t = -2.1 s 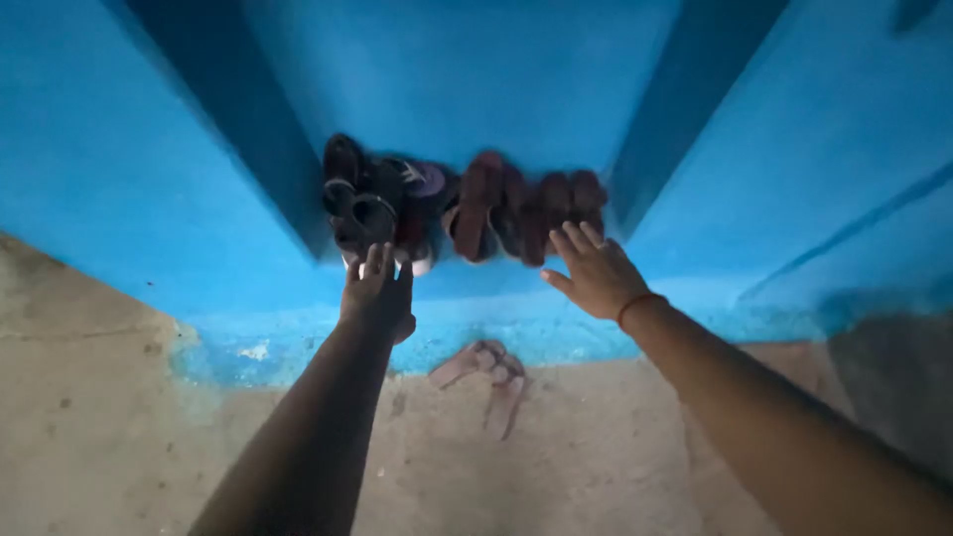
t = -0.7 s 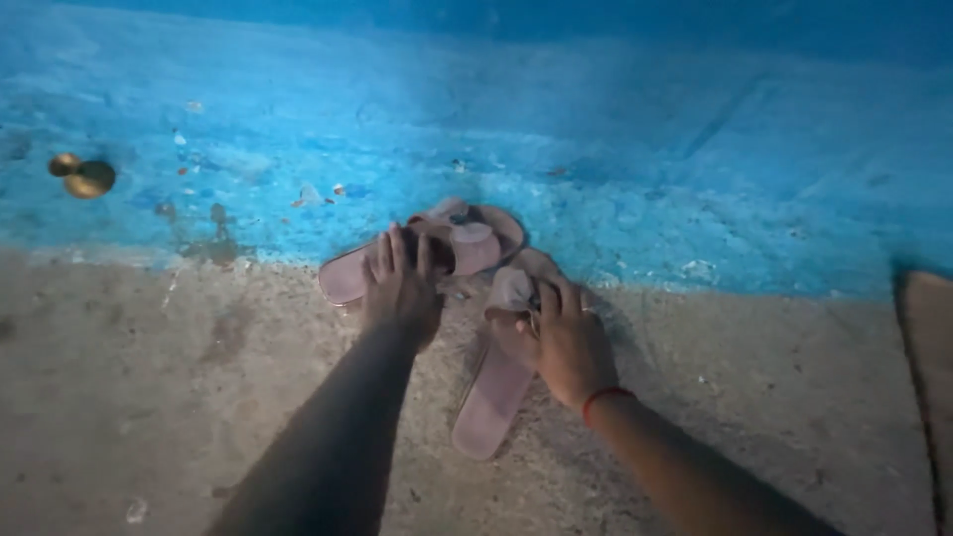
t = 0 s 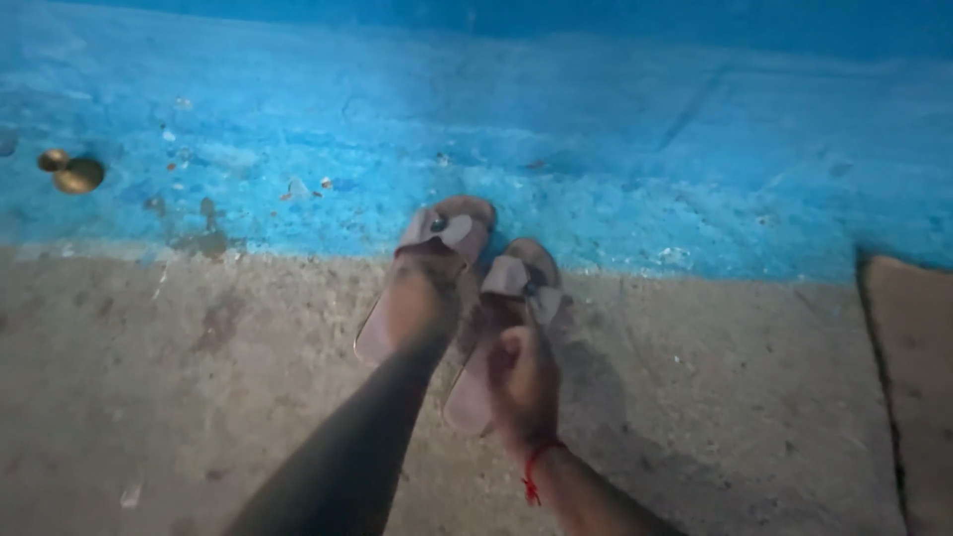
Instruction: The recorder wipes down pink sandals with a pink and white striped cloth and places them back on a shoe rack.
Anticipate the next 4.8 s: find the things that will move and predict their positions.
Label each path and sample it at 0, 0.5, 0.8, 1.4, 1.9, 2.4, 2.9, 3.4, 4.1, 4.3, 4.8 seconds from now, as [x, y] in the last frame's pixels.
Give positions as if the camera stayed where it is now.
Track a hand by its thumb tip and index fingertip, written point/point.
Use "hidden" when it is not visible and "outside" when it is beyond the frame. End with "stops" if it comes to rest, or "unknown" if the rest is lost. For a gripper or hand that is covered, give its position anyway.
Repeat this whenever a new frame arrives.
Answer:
pink slide sandal with bow: [426, 268] [423, 257] [387, 254] outside hidden hidden hidden hidden hidden hidden hidden
pink slide sandal with bow: [503, 328] [522, 275] [503, 232] [36, 163] hidden hidden hidden hidden hidden hidden hidden
left hand: [455, 277]/[417, 258] [459, 206]/[457, 205] [407, 238]/[387, 217] outside unknown
right hand: [490, 343]/[504, 337] [515, 244]/[507, 244] [520, 256]/[524, 235] [37, 194]/[161, 158] unknown

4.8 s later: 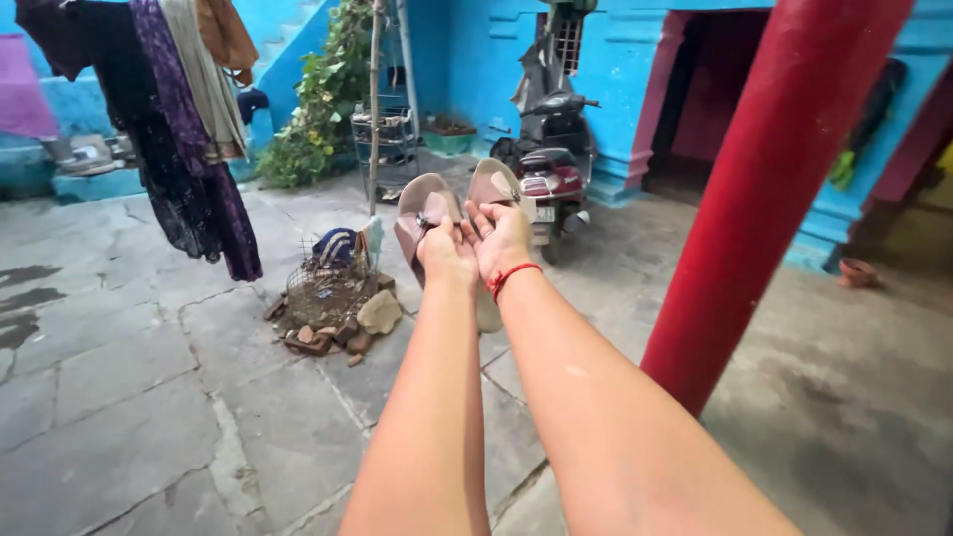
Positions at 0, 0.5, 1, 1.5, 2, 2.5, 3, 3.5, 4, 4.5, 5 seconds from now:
pink slide sandal with bow: [426, 217] [442, 165] [445, 139] [459, 67] [449, 72] [451, 67] [441, 63] [404, 56] [384, 59] [362, 62] [340, 60]
pink slide sandal with bow: [493, 201] [493, 143] [488, 126] [501, 52] [484, 58] [481, 57] [462, 53] [425, 50] [404, 54] [378, 56] [360, 57]
left hand: [445, 218]/[442, 208] [459, 164]/[454, 157] [457, 141]/[455, 133] [470, 61]/[468, 63] [457, 64]/[458, 66] [456, 61]/[458, 56] [445, 53]/[446, 52] [409, 46]/[410, 48] [388, 52]/[389, 52] [365, 58]/[365, 57] [344, 58]/[344, 57]
right hand: [488, 209]/[488, 200] [490, 150]/[491, 144] [482, 131]/[484, 121] [492, 50]/[492, 46] [485, 54]/[471, 57] [483, 52]/[474, 51] [460, 49]/[457, 47] [420, 45]/[418, 43] [399, 49]/[397, 48] [375, 53]/[372, 54] [356, 54]/[355, 54]

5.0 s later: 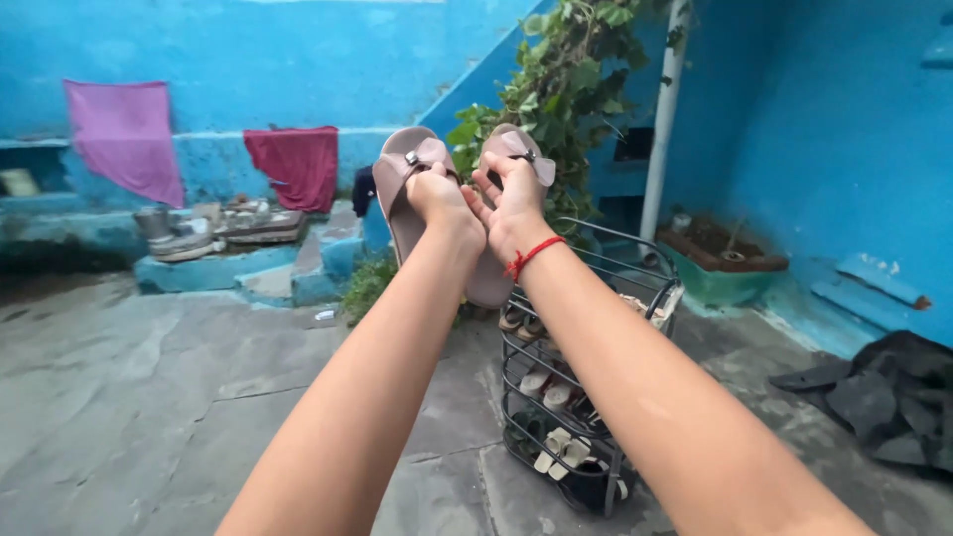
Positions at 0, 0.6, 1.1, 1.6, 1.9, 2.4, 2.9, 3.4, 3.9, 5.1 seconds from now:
pink slide sandal with bow: [411, 182] [511, 165] [572, 182] [635, 227] [667, 287] [643, 381] [620, 466] [575, 517] [536, 482] [529, 517]
pink slide sandal with bow: [514, 170] [560, 167] [603, 179] [660, 240] [696, 307] [725, 454] outside outside outside outside
left hand: [436, 170]/[435, 167] [518, 150]/[524, 145] [574, 173]/[586, 171] [633, 223]/[653, 225] [663, 289]/[684, 294] [654, 377]/[662, 389] [633, 483]/[638, 479] [590, 531]/[592, 520] [541, 495]/[541, 482] outside
right hand: [492, 155]/[493, 153] [553, 149]/[558, 152] [601, 168]/[606, 168] [656, 230]/[666, 232] [688, 297]/[705, 299] [725, 446]/[727, 445] outside outside outside outside

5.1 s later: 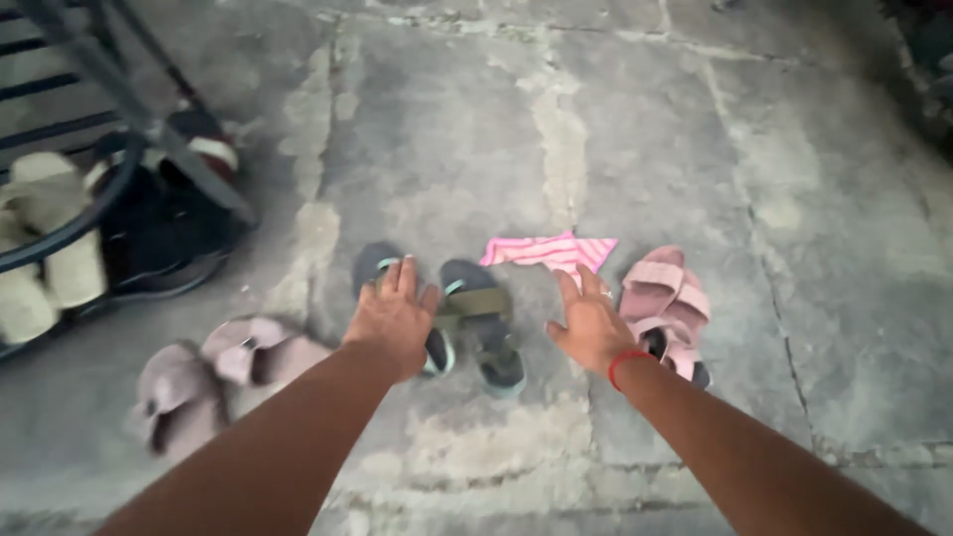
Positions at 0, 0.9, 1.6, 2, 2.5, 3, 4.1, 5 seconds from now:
pink slide sandal with bow: [182, 402] [182, 402] [182, 402] [90, 475] hidden hidden hidden hidden
pink and white striped cloth: [551, 252] [479, 255] [230, 358] [190, 350] hidden hidden hidden hidden
left hand: [413, 340]/[429, 289] [377, 320]/[395, 273] [177, 458]/[162, 406] [143, 433]/[88, 423] unknown
right hand: [552, 329]/[560, 273] [504, 276]/[494, 249] [279, 364]/[244, 343] [264, 350]/[213, 320] unknown

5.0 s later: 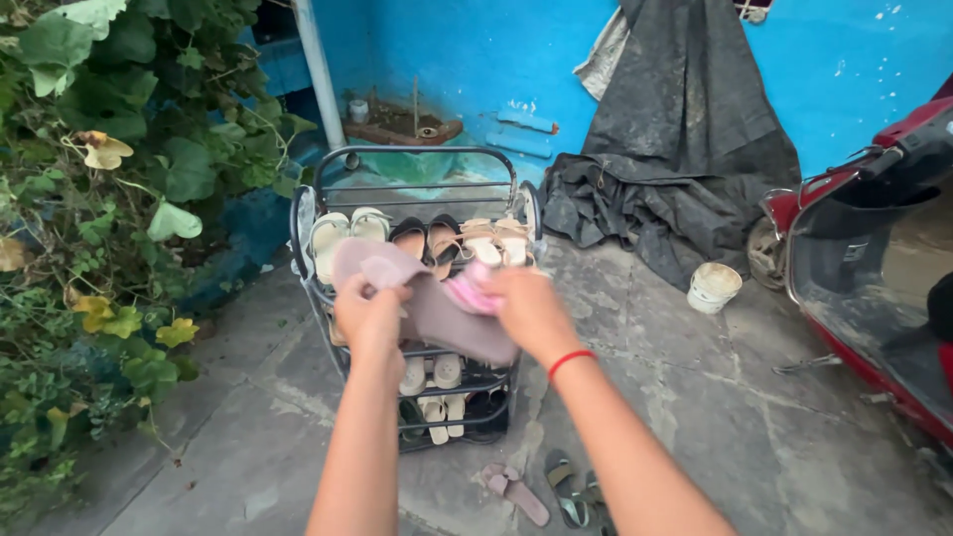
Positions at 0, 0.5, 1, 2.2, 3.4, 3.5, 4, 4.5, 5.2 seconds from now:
pink slide sandal with bow: [423, 301] [409, 342] [399, 296] [451, 299] [434, 304] [411, 306] [484, 352] [498, 324] [463, 325]
pink and white striped cloth: [475, 289] [446, 270] [397, 292] [484, 268] [523, 302] [507, 301] [494, 272] [544, 264] [516, 265]
left hand: [406, 290]/[392, 274] [403, 317]/[381, 322] [323, 287]/[378, 261] [399, 280]/[420, 270] [403, 289]/[415, 288] [387, 287]/[400, 291] [437, 275]/[442, 319] [443, 302]/[437, 283] [453, 326]/[446, 287]
right hand: [497, 298]/[477, 284] [462, 269]/[454, 246] [436, 316]/[418, 301] [492, 284]/[493, 269] [469, 323]/[451, 310] [471, 335]/[449, 333] [488, 283]/[473, 267] [525, 271]/[524, 261] [525, 282]/[497, 249]

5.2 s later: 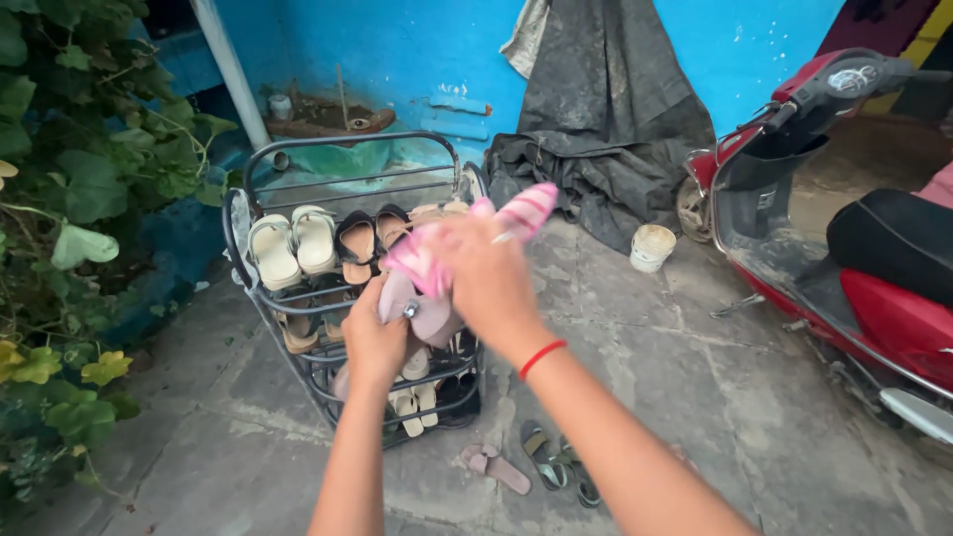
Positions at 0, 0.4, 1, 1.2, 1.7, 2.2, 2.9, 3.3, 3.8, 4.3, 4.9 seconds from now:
pink slide sandal with bow: [412, 310] [404, 300] [388, 331] [380, 327] [384, 321] [380, 294] [427, 314] [509, 291] [574, 296] [579, 332] [572, 243]
pink and white striped cloth: [454, 241] [465, 258] [488, 248] [466, 263] [441, 280] [449, 265] [474, 304] [502, 378] [514, 321] [538, 246] [628, 256]
left hand: [402, 312]/[389, 274] [391, 299]/[375, 268] [401, 324]/[404, 280] [401, 334]/[406, 286] [417, 322]/[424, 283] [356, 287]/[350, 272] [401, 286]/[397, 275] [516, 283]/[513, 264] [522, 314]/[505, 284] [576, 243]/[571, 212] [627, 271]/[624, 254]
right hand: [466, 257]/[434, 228] [497, 284]/[467, 270] [444, 295]/[420, 268] [444, 294]/[426, 272] [450, 269]/[424, 248] [461, 266]/[448, 248] [478, 299]/[497, 272] [531, 291]/[522, 280] [585, 267]/[554, 295] [576, 269]/[538, 276] [596, 243]/[571, 246]

